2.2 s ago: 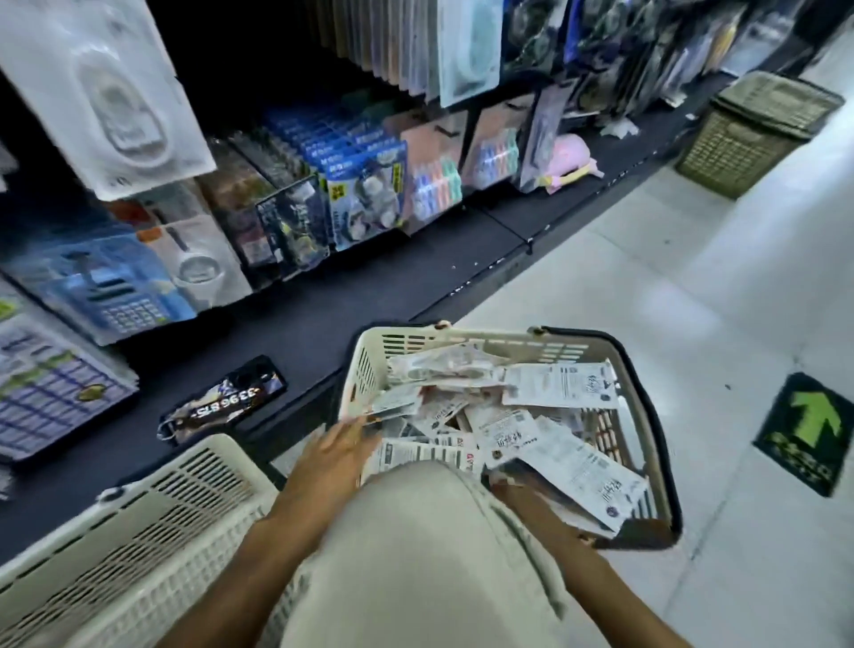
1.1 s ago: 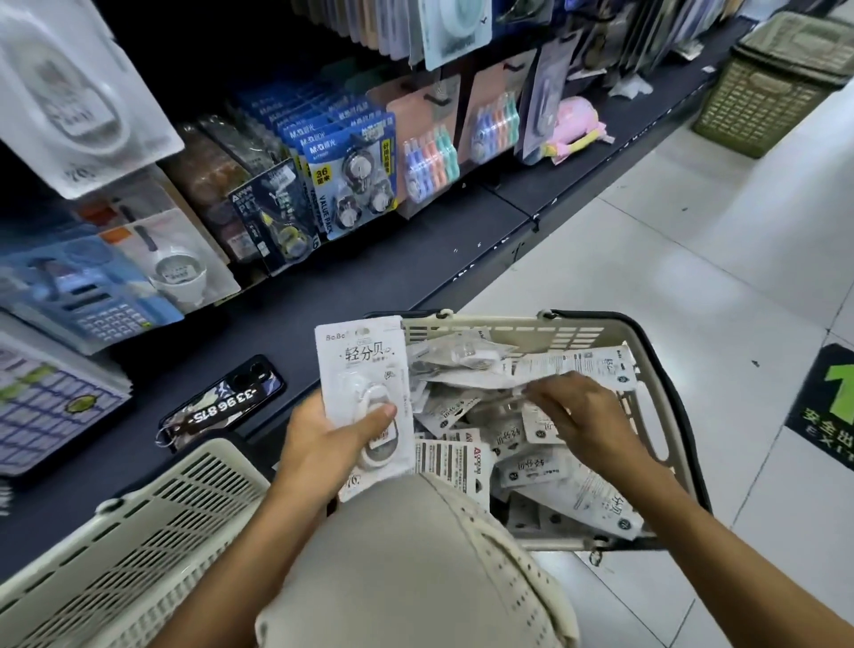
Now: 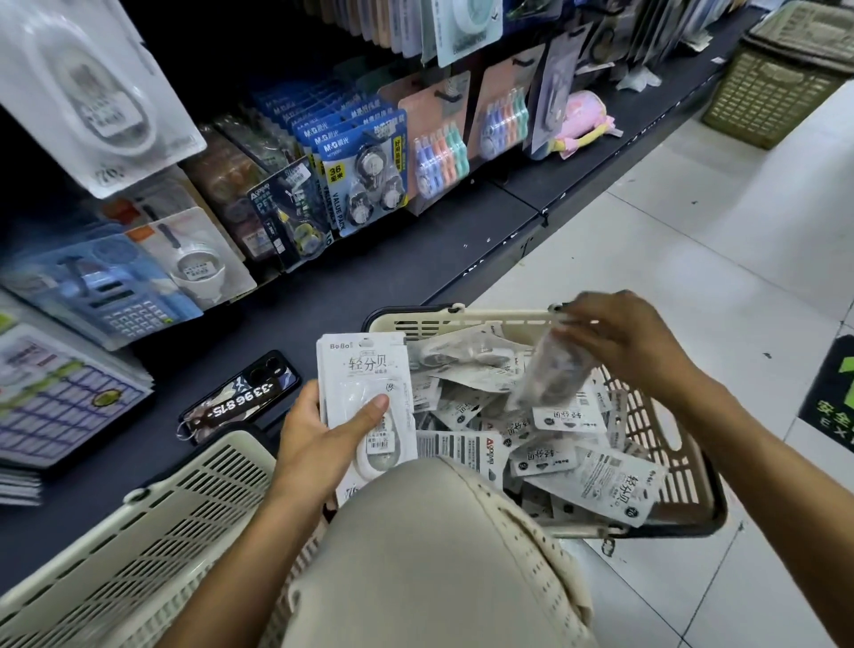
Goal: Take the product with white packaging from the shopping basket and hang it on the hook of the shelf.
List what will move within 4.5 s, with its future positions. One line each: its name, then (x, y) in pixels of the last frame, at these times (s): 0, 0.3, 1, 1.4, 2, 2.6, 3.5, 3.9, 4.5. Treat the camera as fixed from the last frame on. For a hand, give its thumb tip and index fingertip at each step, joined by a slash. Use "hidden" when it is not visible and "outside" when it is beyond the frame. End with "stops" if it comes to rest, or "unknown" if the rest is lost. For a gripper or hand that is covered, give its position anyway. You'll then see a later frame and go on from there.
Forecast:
white correction tape pack: hidden hidden hidden hidden hidden (165, 332) (19, 391) (30, 383) outside
white correction tape pack: (368, 414) (357, 368) hidden hidden hidden hidden hidden hidden hidden
white correction tape pack: (554, 367) (414, 413) (356, 420) (355, 399) hidden hidden hidden hidden hidden
white correction tape pack: hidden hidden (567, 378) (458, 368) (342, 418) (240, 377) outside outside outside
white correction tape pack: hidden hidden hidden hidden (479, 383) (350, 322) outside (47, 38) (41, 53)
left hand: (390, 402)/(365, 382) (382, 374)/(400, 384) (370, 417)/(354, 401) (376, 385)/(384, 376) (360, 429)/(356, 396) (295, 392)/(275, 334) outside outside outside
right hand: (550, 325)/(554, 327) (395, 361)/(409, 361) (595, 367)/(586, 362) (461, 285)/(460, 305) (522, 404)/(507, 379) (344, 206)/(350, 223) outside outside outside

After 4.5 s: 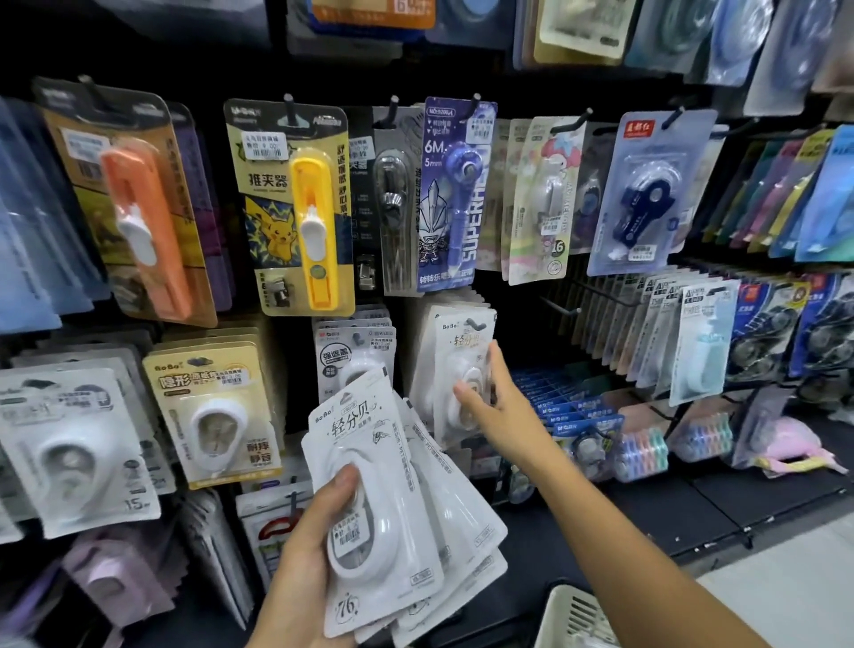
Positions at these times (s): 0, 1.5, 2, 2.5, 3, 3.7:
white correction tape pack: (474, 581) hidden hidden hidden (424, 373) (460, 403)
white correction tape pack: hidden hidden hidden (491, 429) (497, 409) (595, 376)
white correction tape pack: hidden hidden (481, 416) (595, 378) (552, 320) hidden
white correction tape pack: (374, 505) (605, 366) (562, 320) hidden hidden hidden
white correction tape pack: (462, 374) (485, 335) hidden hidden hidden hidden
left hand: (372, 494)/(403, 463) (517, 475)/(472, 411) (531, 410)/(479, 369) (504, 423)/(473, 365) (508, 393)/(463, 357) (458, 375)/(454, 348)
right hand: (451, 380)/(492, 335) (639, 386)/(645, 389) (562, 415)/(559, 391) (619, 400)/(607, 402) (533, 438)/(530, 412) (622, 388)/(631, 372)

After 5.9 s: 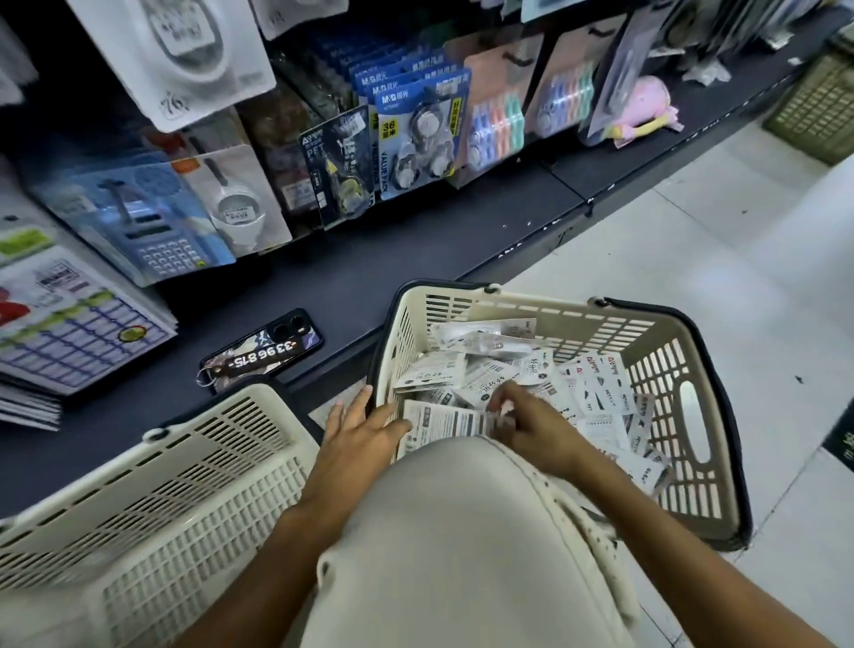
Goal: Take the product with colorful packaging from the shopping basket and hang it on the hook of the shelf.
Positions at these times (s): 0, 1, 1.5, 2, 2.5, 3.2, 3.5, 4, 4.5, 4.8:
blue correction tape pack: (440, 425) (404, 356) (380, 350) (383, 328) (412, 345) (360, 312) (371, 295) (382, 293) (407, 306) (382, 293)
pink correction tape pack: hidden (469, 412) (430, 385) (419, 352) (386, 389) (322, 362) (331, 346) (336, 344) (355, 354) (325, 341)
pink correction tape pack: hidden hidden hidden (438, 407) (440, 398) (375, 404) (376, 399) (379, 398) (387, 397) (366, 409)
purple correction tape pack: hidden hidden hidden hidden hidden (460, 415) (453, 395) (450, 364) (460, 385) (447, 376)
left hand: (417, 442)/(414, 395) (429, 388)/(419, 385) (435, 424)/(413, 376) (423, 393)/(400, 344) (442, 433)/(417, 381) (398, 403)/(368, 366) (408, 387)/(375, 348) (397, 375)/(375, 350) (410, 399)/(396, 357) (390, 372)/(367, 345)
right hand: (497, 417)/(492, 400) (492, 395)/(484, 382) (496, 425)/(505, 399) (475, 359)/(463, 360) (491, 379)/(506, 360) (493, 444)/(493, 442) (495, 351)/(479, 356) (468, 290)/(516, 329) (463, 298)/(464, 342) (459, 384)/(452, 374)

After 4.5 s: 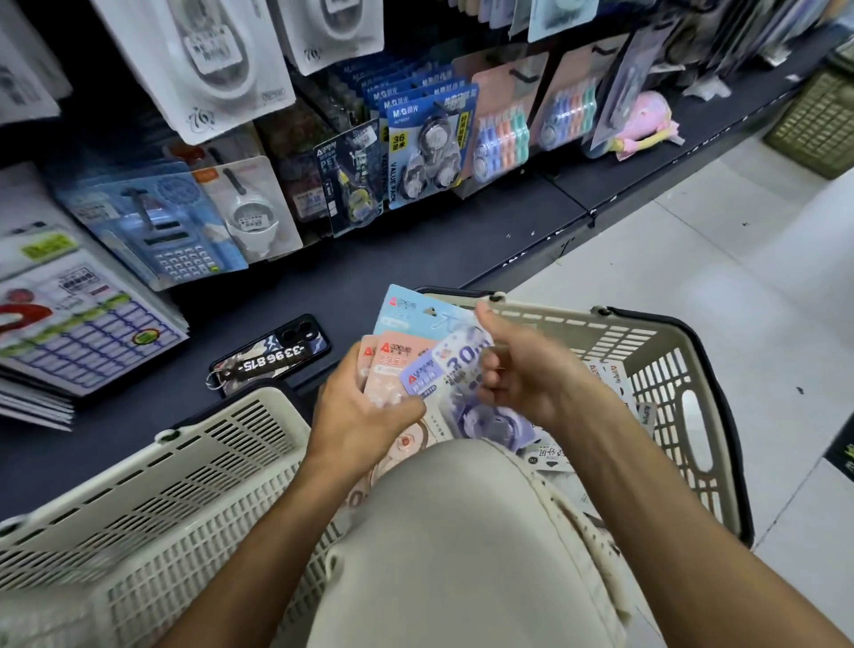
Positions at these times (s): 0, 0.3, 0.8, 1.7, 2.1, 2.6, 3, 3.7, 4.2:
blue correction tape pack: (416, 313) (391, 300) (367, 331) (335, 262) (266, 197) (206, 44) outside outside outside
pink correction tape pack: (366, 358) (336, 346) hidden hidden hidden hidden hidden hidden hidden
pink correction tape pack: (396, 401) (374, 413) (351, 368) (298, 321) hidden hidden hidden hidden hidden
purple correction tape pack: (467, 390) (455, 381) (400, 396) (361, 365) (308, 339) (276, 217) (260, 141) (242, 56) outside
pink correction tape pack: hidden hidden hidden (427, 388) (416, 289) (427, 148) outside outside hidden
left hand: (418, 403)/(405, 361) (398, 376)/(377, 350) (410, 376)/(402, 362) (394, 359)/(339, 308) (350, 305)/(329, 264) (330, 246)/(298, 172) (262, 220)/(267, 127) (253, 12)/outside (314, 16)/outside
right hand: (471, 306)/(471, 348) (466, 389)/(459, 379) (414, 393)/(406, 393) (473, 328)/(446, 336) (416, 292)/(405, 173) (437, 225)/(448, 207) outside outside outside

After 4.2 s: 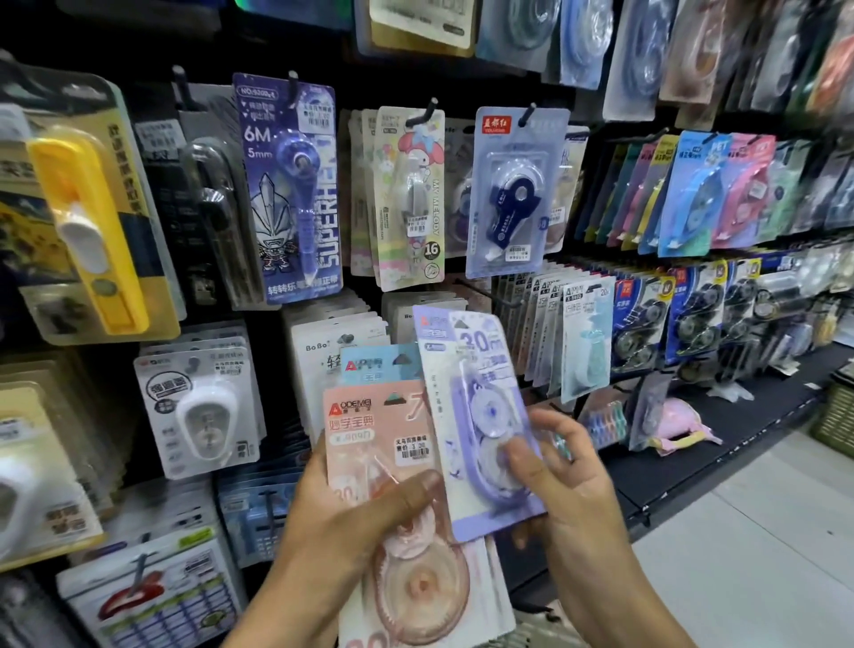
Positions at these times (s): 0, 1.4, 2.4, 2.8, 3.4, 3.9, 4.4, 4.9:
blue correction tape pack: (378, 363) (349, 341) (336, 336) (332, 323) (367, 388) (421, 399) (550, 369) (478, 368)
pink correction tape pack: hidden hidden (378, 483) (387, 464) (534, 369) (478, 313) (478, 313) hidden
pink correction tape pack: (407, 521) (383, 496) (533, 363) (482, 346) (482, 346) hidden hidden hidden
purple correction tape pack: (480, 421) (543, 365) hidden hidden hidden hidden hidden hidden
left hand: (444, 512)/(410, 427) (420, 483)/(380, 410) (366, 439)/(339, 393) (373, 409)/(345, 377) (345, 375)/(350, 362) (407, 382)/(412, 369) (398, 428)/(371, 353) (431, 515)/(419, 436)
right hand: (497, 452)/(521, 420) (570, 366)/(573, 361) (551, 372)/(574, 356) (552, 380)/(575, 363) (551, 385)/(544, 379) (475, 422)/(503, 399) (570, 362)/(569, 354) (540, 431)/(542, 410)

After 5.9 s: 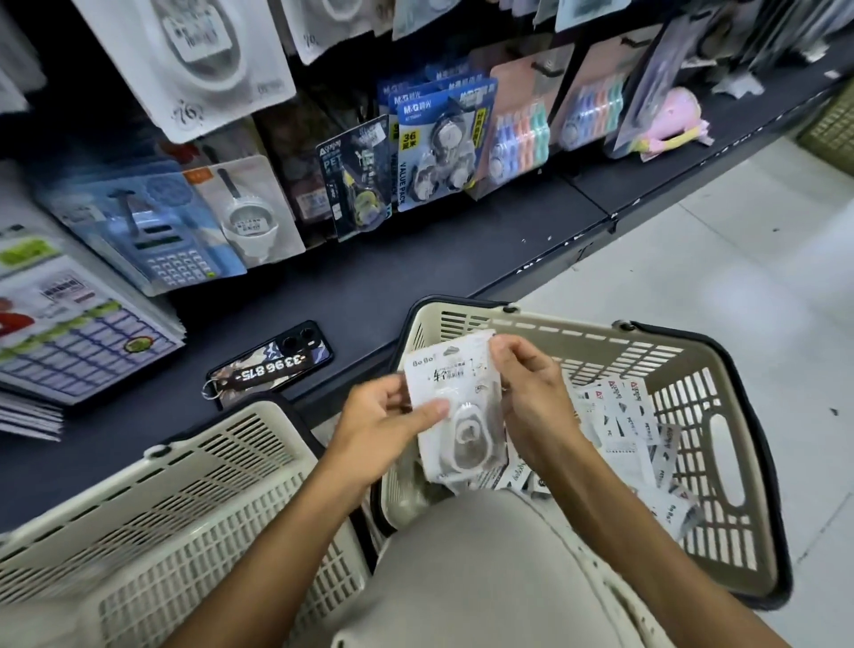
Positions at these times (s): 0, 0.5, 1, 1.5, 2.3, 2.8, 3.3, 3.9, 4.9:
white correction tape pack: (456, 408) (347, 367) (366, 359) (374, 362) (386, 367) (446, 433) (437, 431) hidden hidden
white correction tape pack: hidden (473, 362) (522, 347) (392, 430) hidden hidden hidden hidden hidden
white correction tape pack: hidden hidden hidden hidden (419, 430) (371, 436) (368, 432) (372, 446) (348, 494)
white correction tape pack: hidden hidden hidden hidden hidden (520, 395) (516, 395) (432, 409) (362, 385)
left hand: (445, 414)/(432, 377) (336, 354)/(344, 339) (342, 338)/(353, 323) (424, 414)/(405, 374) (393, 352)/(432, 380) (389, 415)/(380, 391) (389, 411)/(373, 387) (402, 373)/(414, 375) (377, 406)/(361, 367)
right hand: (485, 346)/(471, 354) (508, 355)/(496, 353) (591, 313)/(588, 327) (479, 351)/(477, 345) (462, 356)/(451, 365) (546, 442)/(525, 422) (549, 440)/(533, 418) (452, 349)/(447, 373) (540, 422)/(530, 386)

